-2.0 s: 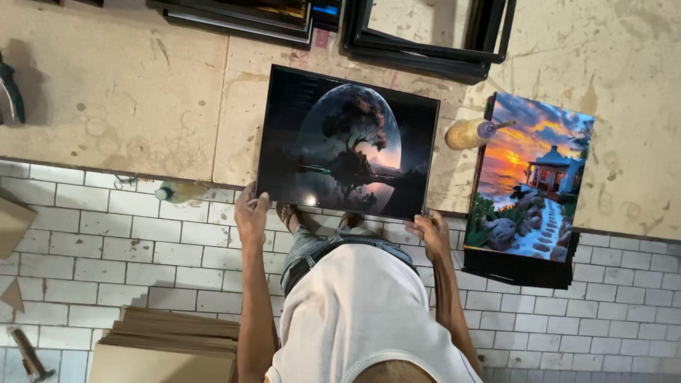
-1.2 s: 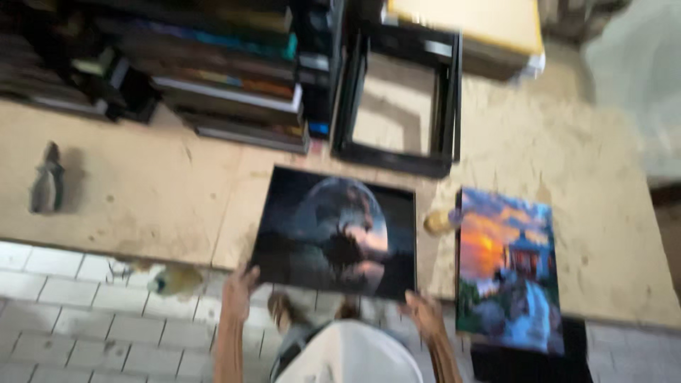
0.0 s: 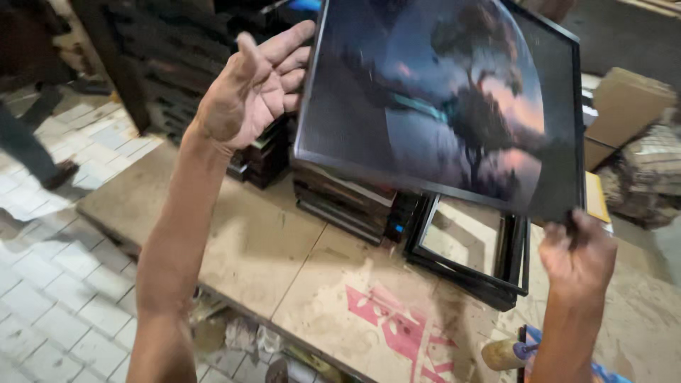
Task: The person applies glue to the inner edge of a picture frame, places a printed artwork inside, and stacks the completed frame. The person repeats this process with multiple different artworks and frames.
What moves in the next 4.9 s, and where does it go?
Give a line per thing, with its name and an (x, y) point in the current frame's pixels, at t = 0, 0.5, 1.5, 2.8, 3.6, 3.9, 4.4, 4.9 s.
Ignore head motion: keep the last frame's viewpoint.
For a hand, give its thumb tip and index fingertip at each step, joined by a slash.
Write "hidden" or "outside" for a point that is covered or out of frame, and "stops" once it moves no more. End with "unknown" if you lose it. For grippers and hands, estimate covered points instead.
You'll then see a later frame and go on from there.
framed moon and tree picture: (447, 101) (437, 7) (431, 19) (426, 21) (417, 29) hidden hidden hidden
black picture frame: (470, 240) (470, 240) (470, 240) (470, 240) (470, 240) (470, 240) (470, 240) (496, 236)
left hand: (257, 44)/(317, 16) outside (329, 19)/(317, 15) (330, 22)/(323, 16) (321, 26)/(323, 22) (281, 104)/(275, 90) (385, 306)/(388, 300) (434, 283)/(445, 271)
right hand: (580, 217)/(574, 208) (593, 67)/(591, 67) (564, 69)/(554, 80) (569, 74)/(560, 78) (560, 70)/(551, 75) (559, 188)/(553, 183) outside/(483, 380) (510, 371)/(486, 353)

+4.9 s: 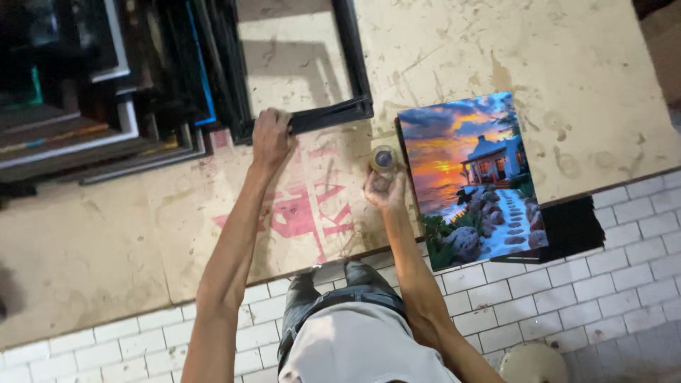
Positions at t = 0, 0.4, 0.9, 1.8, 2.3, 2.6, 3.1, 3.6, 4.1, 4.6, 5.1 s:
yellow glue bottle with purple nozzle: (384, 162) (437, 183) (616, 230) (343, 218) (220, 258) (227, 259) (237, 256) (218, 216) (197, 164) (211, 177) (326, 148)
black picture frame: (298, 37) outside (195, 154) (255, 219) (242, 233) (242, 232) (237, 234) (242, 223) (241, 221) (247, 218) (261, 212)
left hand: (292, 132)/(292, 112) (289, 89)/(289, 67) (171, 210)/(135, 188) (247, 271)/(221, 268) (254, 267)/(233, 259) (259, 266)/(237, 256) (258, 269)/(237, 259) (264, 269)/(244, 258) (263, 275)/(244, 262) (262, 271)/(245, 264) (251, 276)/(235, 269)
right hand: (402, 155)/(379, 153) (462, 175)/(442, 155) (639, 244)/(624, 198) (387, 213)/(400, 145) (265, 237)/(261, 218) (266, 240)/(264, 227) (274, 241)/(273, 231) (256, 203)/(254, 187) (229, 154)/(232, 138) (239, 169)/(245, 139) (340, 139)/(350, 121)

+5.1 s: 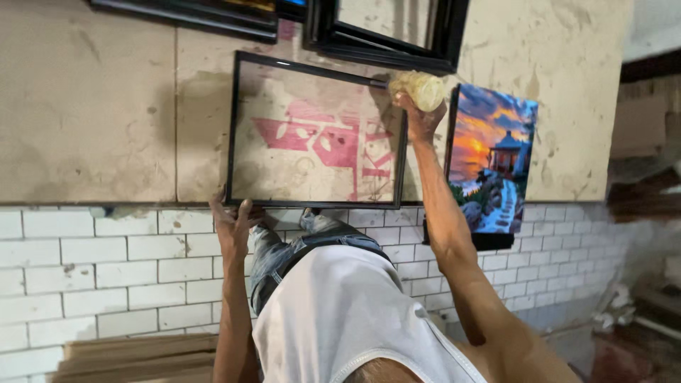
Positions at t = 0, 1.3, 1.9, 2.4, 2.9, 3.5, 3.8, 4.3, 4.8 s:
yellow glue bottle with purple nozzle: (418, 90) (399, 219) (408, 190) (333, 169) (233, 159) (357, 185) (433, 159) (437, 111) (436, 110)
black picture frame: (317, 132) (319, 141) (321, 145) (321, 145) (327, 147) (344, 136) (335, 136) (295, 143) (311, 144)
left hand: (248, 201)/(225, 189) (249, 204)/(227, 195) (250, 205)/(229, 197) (248, 202)/(237, 198) (224, 204)/(237, 195) (253, 210)/(232, 199) (252, 213)/(229, 206) (199, 222)/(188, 220) (280, 205)/(274, 201)
right hand: (400, 90)/(416, 75) (393, 222)/(398, 198) (399, 201)/(407, 180) (331, 187)/(330, 164) (240, 177)/(235, 152) (346, 200)/(348, 182) (428, 161)/(424, 161) (433, 105)/(414, 95) (482, 214)/(481, 211)

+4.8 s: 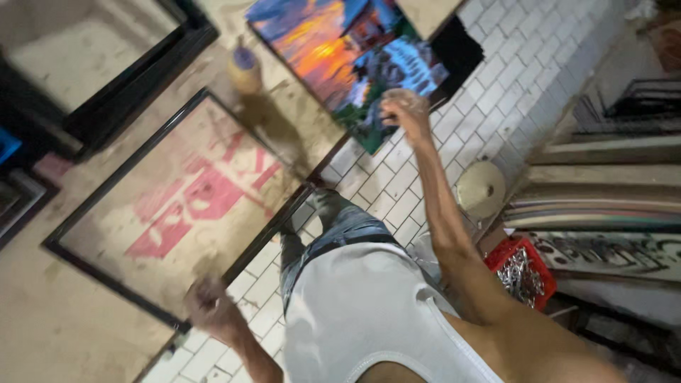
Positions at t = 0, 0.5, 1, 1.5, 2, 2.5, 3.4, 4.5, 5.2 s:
black picture frame: (186, 207) (186, 207) (186, 207) (186, 207) (186, 207) (186, 207) (186, 207) (187, 199) (145, 205)
sunset cottage print: (346, 53) (338, 50) (334, 56) (343, 36) (424, 37) (201, 217) (185, 213) (190, 197) (152, 189)
left hand: (216, 276)/(209, 277) (350, 158)/(354, 131) (345, 157)/(352, 122) (346, 161)/(351, 121) (304, 156)/(254, 121) (160, 314)/(159, 305) (165, 291)/(135, 291) (186, 300)/(177, 293) (147, 345)/(113, 331)
right hand: (385, 98)/(384, 92) (429, 77)/(430, 67) (425, 78)/(427, 77) (435, 69)/(432, 52) (533, 72)/(515, 47) (292, 147)/(291, 135) (267, 162)/(261, 134) (309, 164)/(310, 163) (250, 101)/(249, 95)

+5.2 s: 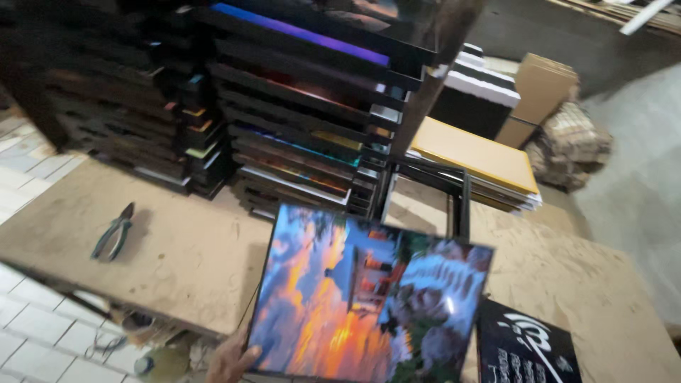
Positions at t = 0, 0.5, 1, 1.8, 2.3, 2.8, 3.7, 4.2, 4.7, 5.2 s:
yellow glue bottle with purple nozzle: (463, 313) (463, 313) (463, 313) (463, 313) (463, 313) (463, 313) (498, 347) outside outside (402, 325)
black picture frame: (367, 303) (397, 195) (363, 67) (322, 4) (316, 29) hidden hidden hidden hidden hidden
sunset cottage print: (367, 303) (398, 193) (362, 67) outside (318, 22) hidden hidden hidden hidden hidden
black picture frame: (426, 202) (426, 202) (426, 202) (426, 202) (426, 202) (426, 202) (449, 220) (463, 234) (371, 315) (359, 314)
left hand: (259, 347)/(262, 318) (212, 225)/(210, 214) (216, 75)/(226, 56) outside/(230, 19) outside (288, 223)/(282, 221) (395, 259)/(403, 254) (404, 269)/(402, 250) (306, 310)/(308, 320) (295, 364)/(285, 340)
right hand: (452, 339)/(453, 336) (539, 255)/(537, 237) (481, 72)/(469, 82) unknown

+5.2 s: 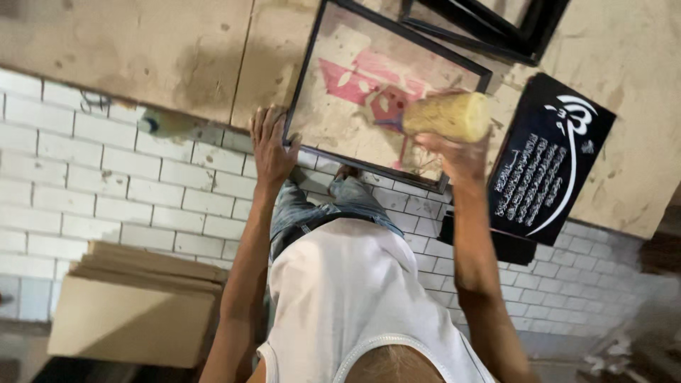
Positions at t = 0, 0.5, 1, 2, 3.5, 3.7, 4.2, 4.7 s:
yellow glue bottle with purple nozzle: (445, 117) (343, 111) (345, 117) (386, 0) (481, 121) (461, 167) (468, 182) (373, 125)
black picture frame: (385, 96) (367, 94) (367, 94) (372, 84) (389, 100) (389, 101) (387, 105) (382, 105)
left hand: (300, 138)/(285, 113) (312, 152)/(285, 113) (316, 154)/(288, 117) (313, 155)/(287, 120) (315, 160)/(277, 124) (317, 160)/(279, 128) (317, 158)/(282, 125) (315, 158)/(289, 136)
right hand: (419, 137)/(447, 92) (338, 127)/(346, 101) (342, 134)/(348, 115) (374, 11)/outside (460, 122)/(483, 102) (441, 174)/(465, 149) (454, 192)/(468, 175) (363, 147)/(370, 123)

